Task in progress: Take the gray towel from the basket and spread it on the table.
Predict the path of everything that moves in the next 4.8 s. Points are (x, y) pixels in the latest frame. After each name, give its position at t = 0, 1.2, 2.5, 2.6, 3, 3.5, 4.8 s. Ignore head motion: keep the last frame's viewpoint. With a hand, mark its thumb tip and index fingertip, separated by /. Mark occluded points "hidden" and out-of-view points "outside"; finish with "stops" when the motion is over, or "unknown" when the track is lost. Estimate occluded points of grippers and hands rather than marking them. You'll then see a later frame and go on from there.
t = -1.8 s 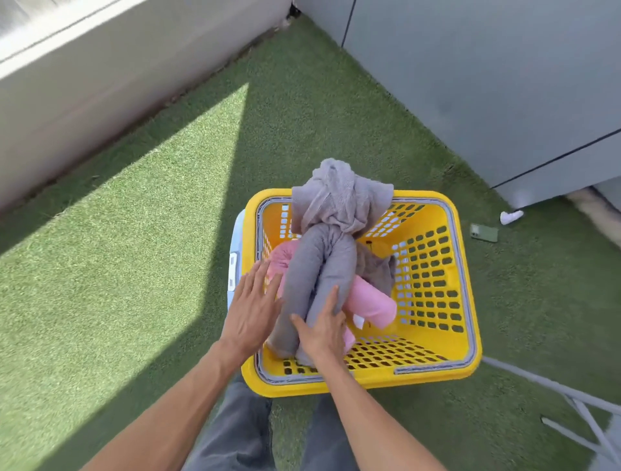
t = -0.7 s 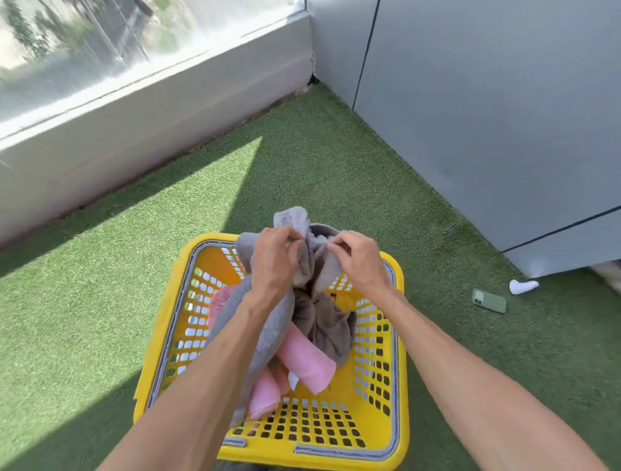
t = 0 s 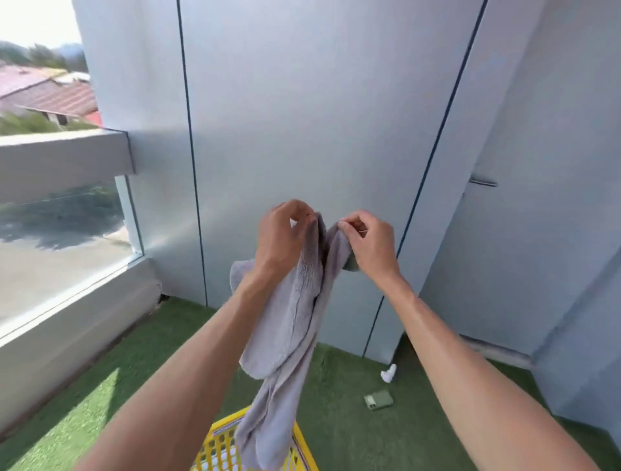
gray towel: (286, 335) (477, 314) (489, 334) (489, 336) (486, 343) (502, 343) (468, 357)
left hand: (311, 217)/(314, 220) (466, 247)/(462, 249) (479, 270)/(476, 271) (469, 273)/(469, 274) (456, 275)/(461, 268) (501, 296)/(500, 297) (433, 329)/(434, 328)
right hand: (342, 224)/(342, 228) (489, 251)/(486, 249) (496, 283)/(500, 286) (502, 290)/(503, 293) (525, 296)/(525, 301) (518, 304)/(517, 305) (535, 296)/(533, 295)

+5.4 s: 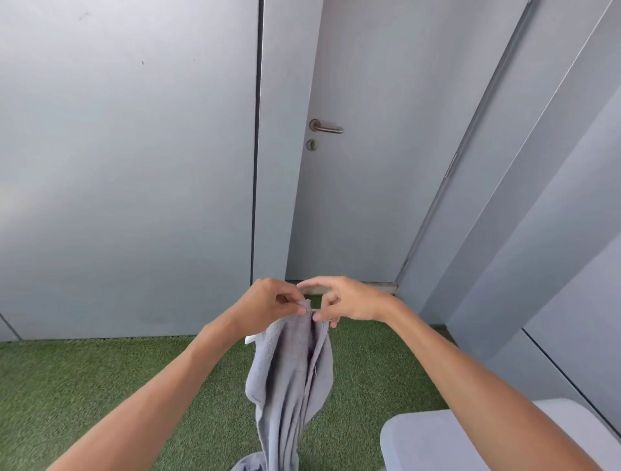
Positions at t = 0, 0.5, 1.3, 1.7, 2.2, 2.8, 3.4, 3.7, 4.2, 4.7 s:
gray towel: (288, 384) (290, 417) (330, 451) (378, 422) (447, 397) (477, 407) (508, 445) outside outside outside
left hand: (305, 310)/(305, 310) (282, 359)/(281, 359) (338, 400)/(331, 407) (376, 397)/(373, 401) (399, 406)/(398, 410) (400, 432)/(402, 432) outside outside outside unknown
right hand: (314, 318)/(304, 298) (336, 343)/(337, 340) (435, 395)/(428, 395) (488, 371)/(487, 366) (540, 383)/(543, 390) (595, 408)/(596, 413) outside outside outside outside

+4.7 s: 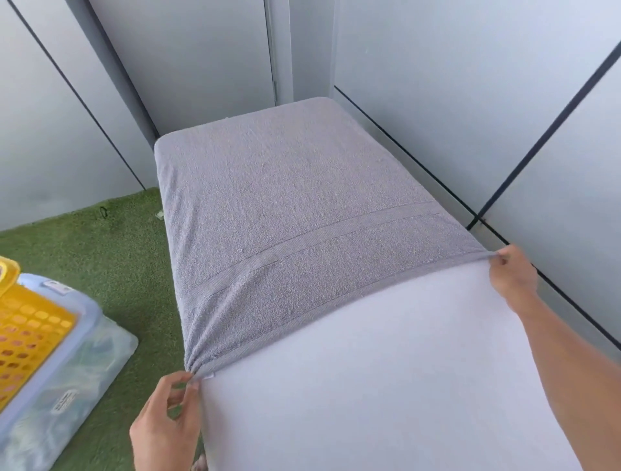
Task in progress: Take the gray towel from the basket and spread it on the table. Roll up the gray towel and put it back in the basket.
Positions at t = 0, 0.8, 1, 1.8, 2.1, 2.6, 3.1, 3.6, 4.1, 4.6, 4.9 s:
gray towel: (301, 218) (393, 380) (411, 390) (398, 336) (398, 342) (392, 340) (394, 332) (403, 343) stops
left hand: (199, 384)/(197, 380) outside outside outside outside outside outside outside outside outside outside
right hand: (500, 259)/(497, 258) outside outside outside outside outside outside outside outside outside outside

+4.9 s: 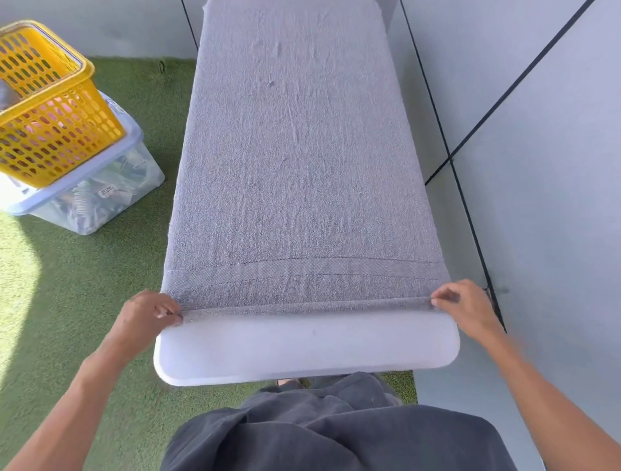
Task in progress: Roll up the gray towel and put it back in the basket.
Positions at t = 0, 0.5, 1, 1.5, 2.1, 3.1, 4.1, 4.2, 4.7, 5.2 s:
left hand: (177, 321)/(177, 316) (173, 329)/(180, 310) (175, 308)/(179, 301) (166, 332)/(181, 308) (174, 313)/(173, 306) (170, 300)/(175, 293) (182, 297)/(186, 290) (190, 310)/(191, 289) (176, 299)/(189, 291) (183, 313)/(187, 289)
right hand: (433, 304)/(434, 301) (441, 308)/(435, 296) (441, 302)/(439, 292) (435, 308)/(438, 294) (439, 294)/(435, 291) (436, 293)/(434, 287) (426, 290)/(429, 280) (419, 298)/(429, 279) (434, 297)/(430, 291) (424, 300)/(428, 283)

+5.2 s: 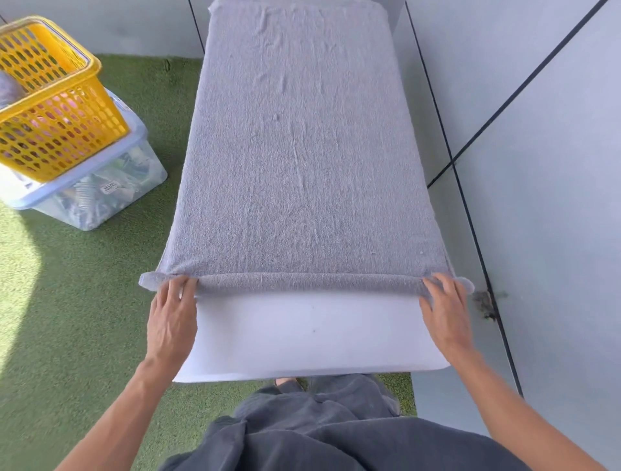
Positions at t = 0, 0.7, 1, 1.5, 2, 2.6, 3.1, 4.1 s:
left hand: (185, 309)/(189, 285) (177, 301)/(181, 286) (184, 293)/(186, 275) (178, 277)/(182, 272) (185, 284)/(191, 275) (196, 295)/(194, 273) (187, 271)/(188, 266) (190, 292)/(191, 282)
right hand: (424, 302)/(428, 285) (421, 302)/(425, 288) (425, 292)/(423, 278) (425, 279)/(419, 274) (425, 290)/(422, 280) (416, 294)/(416, 273) (416, 273)/(414, 270) (406, 294)/(409, 286)

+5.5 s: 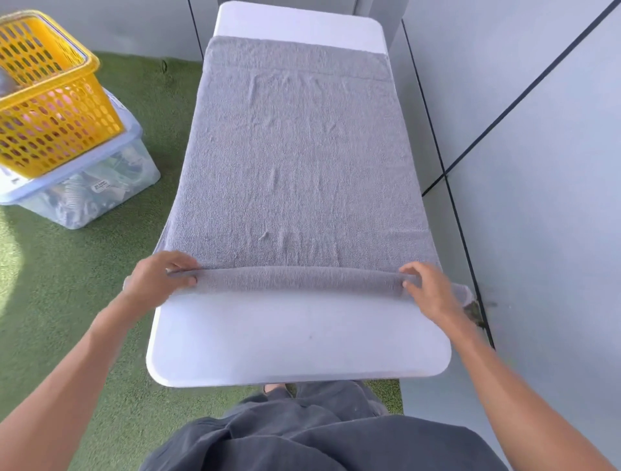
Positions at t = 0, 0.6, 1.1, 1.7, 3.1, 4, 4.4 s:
gray towel: (299, 173) (299, 178) (299, 181) (301, 185) (301, 187) (300, 193) (300, 193)
left hand: (192, 280)/(196, 267) (191, 291)/(195, 279) (205, 310)/(200, 283) (195, 289)/(197, 280) (180, 276)/(191, 260) (180, 284)/(192, 267) (188, 288)/(194, 271)
right hand: (406, 286)/(401, 276) (401, 301)/(394, 290) (394, 307)/(391, 282) (395, 294)/(400, 279) (417, 284)/(407, 269) (412, 285)/(410, 277) (412, 295)/(409, 278)

